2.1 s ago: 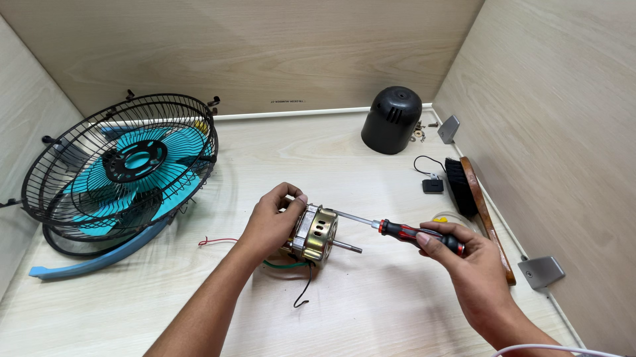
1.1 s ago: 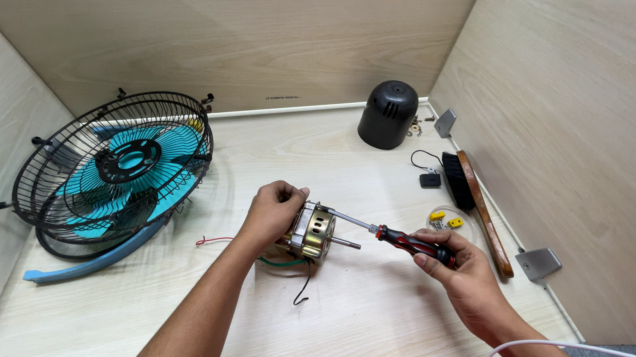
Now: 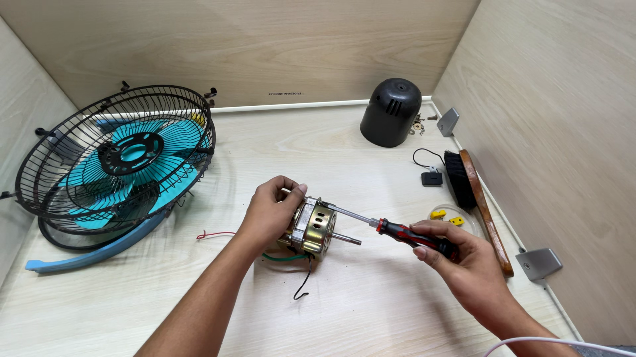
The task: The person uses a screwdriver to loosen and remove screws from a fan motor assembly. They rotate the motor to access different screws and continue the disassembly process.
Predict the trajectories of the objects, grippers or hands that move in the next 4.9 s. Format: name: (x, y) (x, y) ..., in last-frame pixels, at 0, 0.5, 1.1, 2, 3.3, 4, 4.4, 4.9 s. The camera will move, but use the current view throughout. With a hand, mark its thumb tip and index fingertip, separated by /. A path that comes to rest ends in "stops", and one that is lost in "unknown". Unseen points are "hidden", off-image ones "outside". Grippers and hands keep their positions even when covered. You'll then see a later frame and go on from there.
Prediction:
red and black screwdriver: (392, 229) (389, 229) (389, 233) (398, 241) (445, 243) (445, 235) (436, 243) (416, 257)
brass-colored fan motor: (310, 228) (309, 229) (307, 228) (306, 232) (229, 245) (229, 245) (229, 245) (317, 234)
left hand: (303, 187)/(302, 196) (300, 197)/(301, 199) (296, 199)/(296, 201) (330, 198)/(330, 195) (386, 207)/(391, 206) (375, 206)/(389, 196) (385, 187)/(374, 178) (342, 226)/(311, 212)
right hand: (414, 251)/(413, 232) (412, 250)/(410, 231) (413, 243)/(410, 234) (430, 245)/(415, 245) (478, 252)/(462, 255) (479, 247)/(461, 244) (477, 250)/(452, 247) (451, 262)/(437, 264)

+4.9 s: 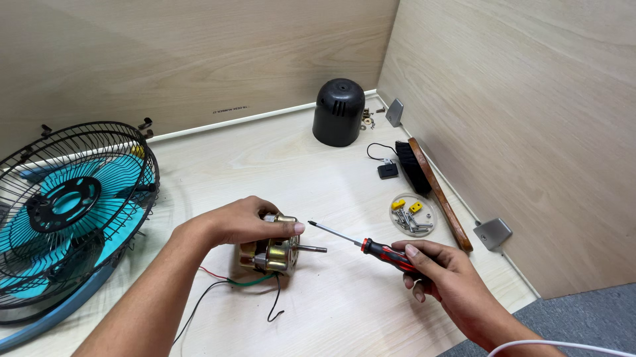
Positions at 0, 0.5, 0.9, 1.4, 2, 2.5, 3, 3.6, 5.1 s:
red and black screwdriver: (376, 249) (367, 257) (369, 257) (377, 249) (379, 246) (364, 246) (358, 251) (359, 246) (361, 240)
brass-colored fan motor: (269, 247) (268, 250) (267, 252) (281, 224) (286, 236) (284, 239) (278, 237) (278, 234) (285, 233)
left hand: (299, 232)/(271, 223) (295, 243)/(273, 219) (295, 250)/(280, 223) (303, 257)/(281, 192) (303, 242)/(287, 200) (297, 229)/(288, 201) (296, 227)/(284, 203) (296, 227)/(283, 202) (297, 235)/(283, 204)
right hand: (407, 248)/(396, 251) (397, 252)/(385, 257) (397, 250)/(386, 257) (409, 246)/(394, 251) (411, 248)/(396, 248) (391, 251)/(381, 249) (376, 259)/(368, 258) (372, 264)/(370, 249) (382, 247)/(377, 256)

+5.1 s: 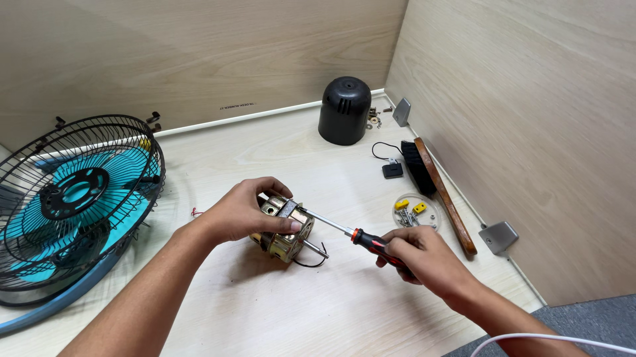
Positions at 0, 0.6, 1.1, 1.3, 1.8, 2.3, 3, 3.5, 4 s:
red and black screwdriver: (364, 239) (367, 238) (365, 235) (369, 225) (367, 235) (370, 236) (368, 234) (368, 237) (371, 241)
right hand: (385, 246)/(380, 255) (388, 252)/(375, 249) (386, 256)/(378, 244) (385, 244)/(377, 221) (384, 252)/(382, 246) (379, 252)/(379, 232) (380, 252)/(390, 241) (382, 261)/(387, 245) (381, 261)/(389, 254)

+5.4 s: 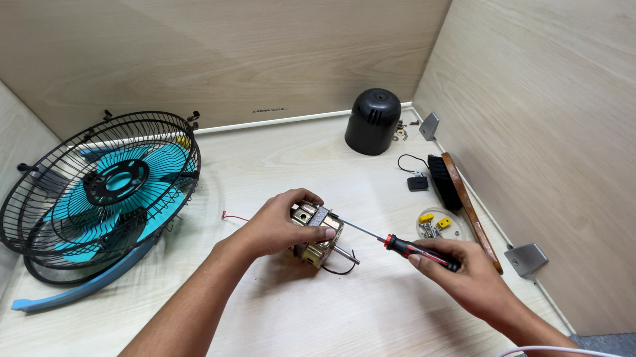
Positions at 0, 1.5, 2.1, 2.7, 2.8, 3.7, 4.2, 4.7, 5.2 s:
right hand: (411, 261)/(416, 257) (414, 280)/(411, 253) (411, 278)/(412, 251) (409, 271)/(415, 252) (410, 278)/(416, 255) (407, 264)/(413, 250) (403, 270)/(413, 252) (406, 273)/(411, 248) (408, 269)/(412, 255)

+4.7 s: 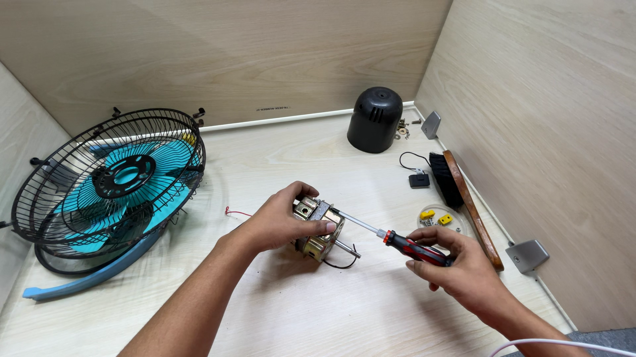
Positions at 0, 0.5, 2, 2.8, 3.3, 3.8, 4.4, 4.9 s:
right hand: (407, 267)/(412, 243) (409, 264)/(413, 250) (406, 258)/(414, 244) (416, 258)/(419, 247) (415, 253)/(418, 244) (405, 259)/(413, 237) (406, 259)/(414, 238) (409, 263)/(416, 244)

